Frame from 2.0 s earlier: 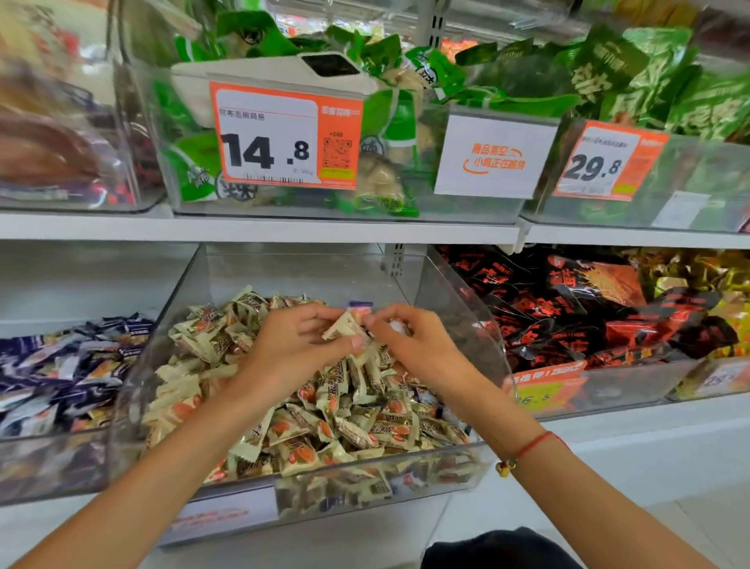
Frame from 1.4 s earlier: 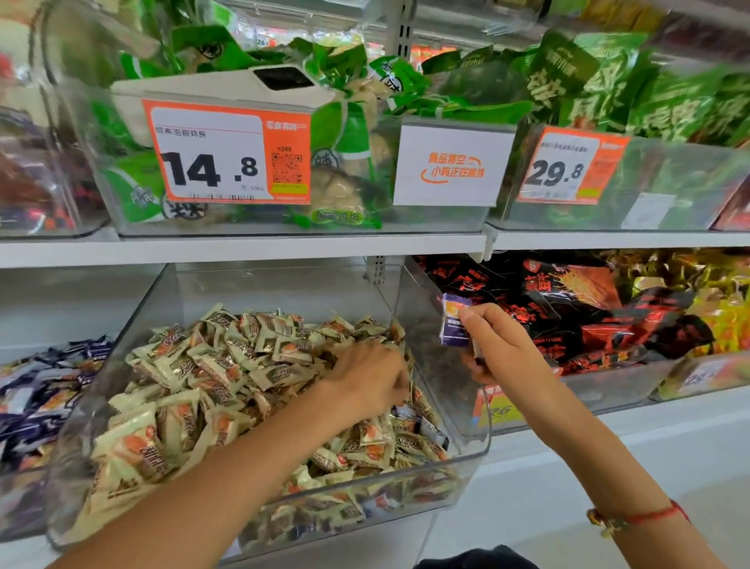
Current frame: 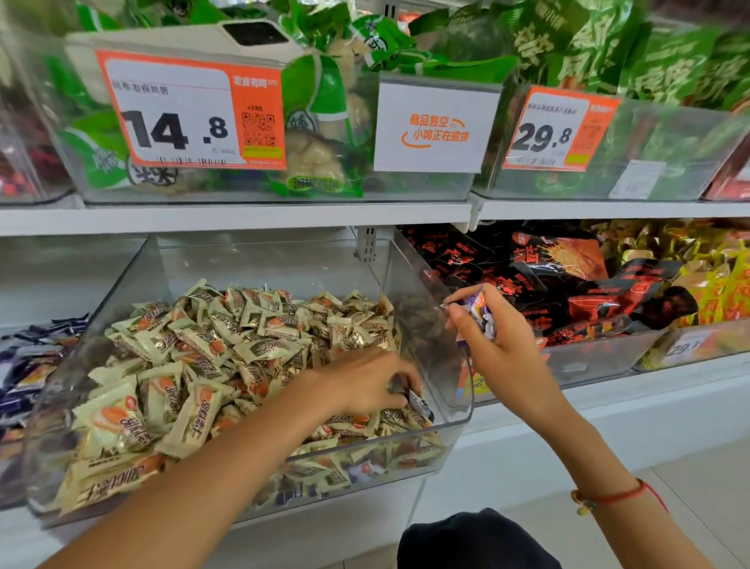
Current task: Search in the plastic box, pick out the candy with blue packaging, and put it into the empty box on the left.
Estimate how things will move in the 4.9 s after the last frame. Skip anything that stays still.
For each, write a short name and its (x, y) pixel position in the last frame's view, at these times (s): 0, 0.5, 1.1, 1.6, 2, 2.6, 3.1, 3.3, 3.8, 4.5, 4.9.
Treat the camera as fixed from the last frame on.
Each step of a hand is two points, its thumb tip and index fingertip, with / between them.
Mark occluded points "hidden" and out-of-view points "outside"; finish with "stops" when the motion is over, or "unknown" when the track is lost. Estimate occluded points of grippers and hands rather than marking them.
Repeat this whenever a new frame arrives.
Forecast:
blue-wrapped candy: (480, 312) (435, 316) outside hidden hidden hidden hidden hidden hidden hidden hidden
blue-wrapped candy: (418, 405) (346, 341) outside hidden hidden hidden hidden hidden hidden hidden hidden
blue-wrapped candy: hidden hidden hidden hidden hidden (365, 391) (368, 381) (363, 379) (434, 284) stops
left hand: (409, 400)/(421, 388) (352, 347)/(350, 338) outside outside/(10, 335) (359, 339)/(363, 310) (333, 321)/(339, 317) (378, 389)/(367, 369) (375, 371)/(373, 363) (391, 308)/(402, 291) (378, 364)/(374, 329) (352, 355)/(349, 334)
right hand: (451, 305)/(453, 317) (397, 313)/(391, 313) (9, 321)/(6, 287) (156, 365)/(142, 360) (424, 325)/(407, 304) (426, 320)/(403, 309) (421, 318)/(405, 312) (416, 316)/(407, 314) (429, 280)/(417, 281) (430, 276)/(423, 283) (426, 280)/(419, 287)

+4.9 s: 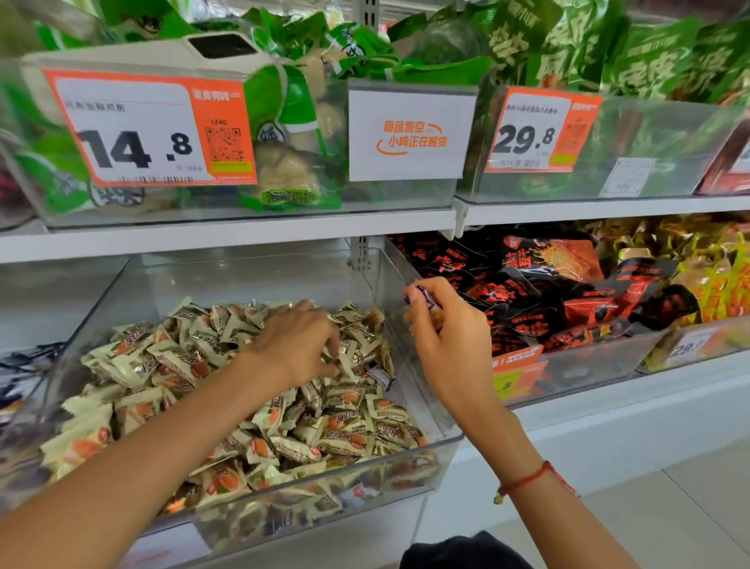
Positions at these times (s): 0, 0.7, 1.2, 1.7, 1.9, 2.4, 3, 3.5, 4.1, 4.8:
blue-wrapped candy: (423, 297) (425, 298) (141, 353) hidden hidden hidden hidden hidden hidden hidden
blue-wrapped candy: (379, 377) (363, 350) outside hidden hidden hidden hidden hidden hidden hidden
left hand: (344, 371)/(341, 349) (377, 366)/(367, 344) outside outside outside (361, 345)/(365, 300) (336, 383)/(346, 352) (327, 360)/(330, 325) (373, 360)/(379, 342) (320, 301)/(322, 280)
right hand: (414, 291)/(408, 299) (415, 291)/(408, 298) (119, 356)/(128, 354) outside (171, 352)/(165, 325) (422, 328)/(407, 296) (424, 321)/(408, 302) (426, 319)/(406, 304) (423, 317)/(404, 310) (331, 272)/(319, 274)

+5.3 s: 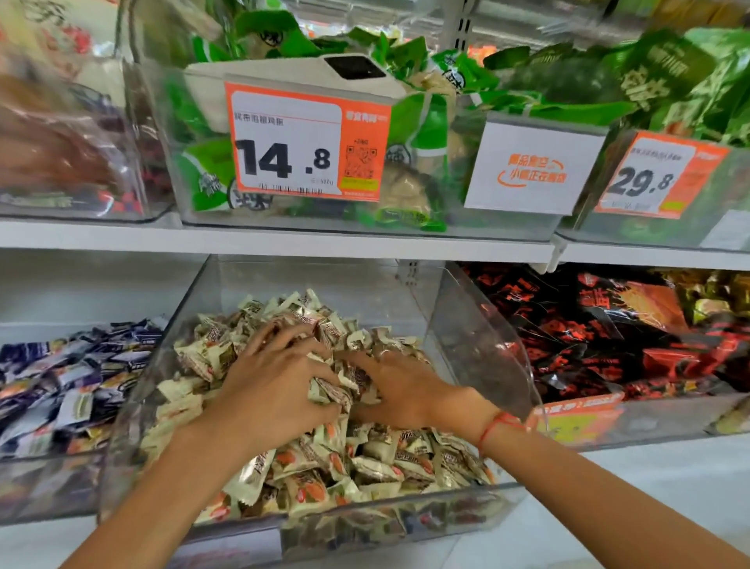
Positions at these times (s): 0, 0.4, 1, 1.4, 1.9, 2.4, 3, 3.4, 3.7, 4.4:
blue-wrapped candy: hidden hidden hidden hidden hidden hidden hidden hidden (360, 338) (325, 350)
left hand: (354, 399)/(352, 376) (355, 400)/(350, 380) (343, 387)/(344, 376) (343, 383)/(345, 374) (342, 382)/(346, 372) (340, 381)/(345, 371) (340, 382)/(345, 371) (341, 381)/(347, 366) (364, 376)/(353, 311) (333, 364)/(335, 333)
right hand: (347, 413)/(336, 351) (421, 331)/(396, 307) (358, 402)/(369, 377) (410, 323)/(416, 317) (386, 346)/(381, 336) (344, 410)/(339, 385) (359, 378)/(344, 367) (348, 387)/(351, 366) (348, 352)/(349, 351) (349, 416)/(319, 371)

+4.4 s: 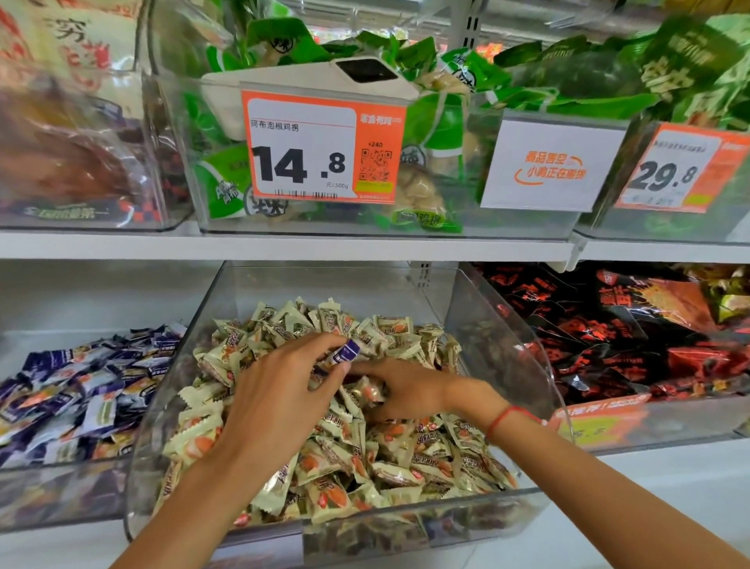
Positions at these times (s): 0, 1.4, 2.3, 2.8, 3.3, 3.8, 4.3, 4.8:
blue-wrapped candy: hidden hidden hidden hidden (405, 343) (409, 363) (377, 414) (422, 355)
left hand: (349, 367)/(351, 337) (344, 351)/(336, 323) (356, 349)/(351, 355) (360, 352)/(352, 346) (356, 354)/(351, 349) (358, 353)/(351, 357) stops
right hand: (366, 420)/(335, 375) (376, 407)/(363, 386) (379, 431)/(386, 415) (400, 431)/(369, 421) (387, 343)/(378, 348) (377, 370)/(357, 371) (373, 425)/(354, 400) (405, 331)/(391, 345)

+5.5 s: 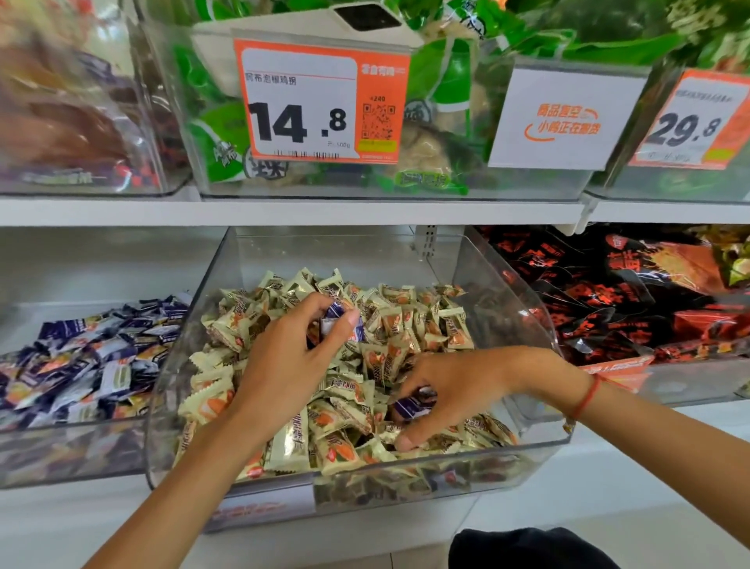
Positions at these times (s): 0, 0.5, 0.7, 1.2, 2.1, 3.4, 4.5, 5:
blue-wrapped candy: (411, 406) (423, 301) (402, 367) (415, 358) (395, 339) hidden hidden hidden
left hand: (358, 318)/(350, 312) (360, 317)/(352, 317) (360, 315)/(351, 318) (360, 316)/(348, 308) (364, 317)/(351, 301) (379, 427)/(402, 374) (357, 396)/(360, 351) (361, 383)/(364, 351)
right hand: (395, 440)/(390, 416) (412, 321)/(404, 301) (387, 411)/(390, 378) (409, 382)/(391, 374) (403, 341)/(399, 344) (417, 424)/(386, 383) (366, 406)/(354, 348) (398, 327)/(386, 312)

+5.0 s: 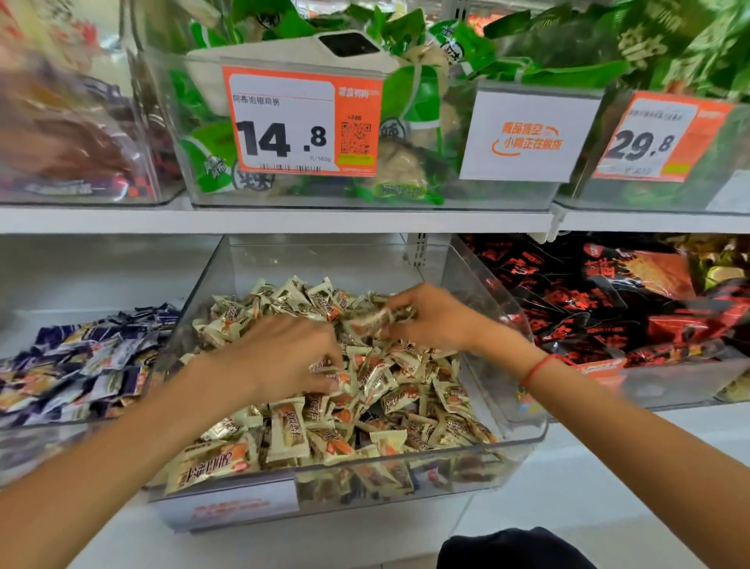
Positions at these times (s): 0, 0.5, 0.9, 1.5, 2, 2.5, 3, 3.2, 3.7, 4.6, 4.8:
blue-wrapped candy: hidden hidden hidden (380, 330) (334, 340) (333, 338) (324, 333) (322, 334) (316, 334) (308, 328) (305, 334)
blue-wrapped candy: hidden hidden hidden hidden (362, 420) (362, 420) (362, 420) (362, 420) (368, 416) (328, 332) (318, 330)
beige-wrapped candy: hidden hidden hidden hidden hidden (403, 378) (417, 288) hidden hidden hidden hidden
left hand: (346, 385)/(351, 356) (375, 404)/(388, 393) (344, 403)/(368, 389) (373, 360)/(377, 322) (347, 350)/(344, 315) (345, 348)/(347, 320) (340, 340)/(341, 323) (335, 338)/(340, 330) (326, 336)/(330, 329) (330, 322)/(321, 313) (326, 322)/(329, 320)
right hand: (383, 332)/(372, 318) (411, 395)/(390, 410) (403, 409)/(375, 390) (378, 339)/(369, 323) (370, 426)/(359, 405) (396, 399)/(382, 384) (410, 301)/(394, 260) (409, 327)/(385, 317) (379, 415)/(372, 409) (331, 315)/(321, 323) (331, 329)/(318, 323)

